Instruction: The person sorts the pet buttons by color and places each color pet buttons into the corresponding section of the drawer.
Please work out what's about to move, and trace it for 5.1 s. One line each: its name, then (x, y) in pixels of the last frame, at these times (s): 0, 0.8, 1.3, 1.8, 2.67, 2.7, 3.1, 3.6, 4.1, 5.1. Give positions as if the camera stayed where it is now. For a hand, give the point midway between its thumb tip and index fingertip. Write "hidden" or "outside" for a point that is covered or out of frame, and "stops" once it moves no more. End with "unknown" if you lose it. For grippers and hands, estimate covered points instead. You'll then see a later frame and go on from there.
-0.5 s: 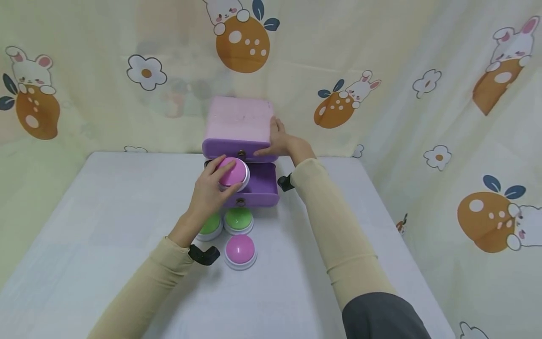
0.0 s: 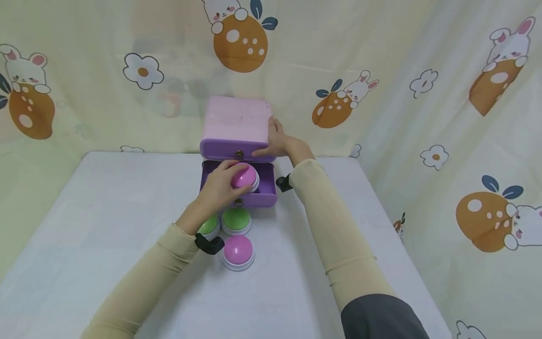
pink pet button: (244, 178) (225, 183) (223, 185) (225, 186) (221, 182) stops
left hand: (260, 177) (242, 183) (239, 185) (240, 184) (257, 220) (256, 222) (252, 242) (253, 250) (253, 249) (254, 241)

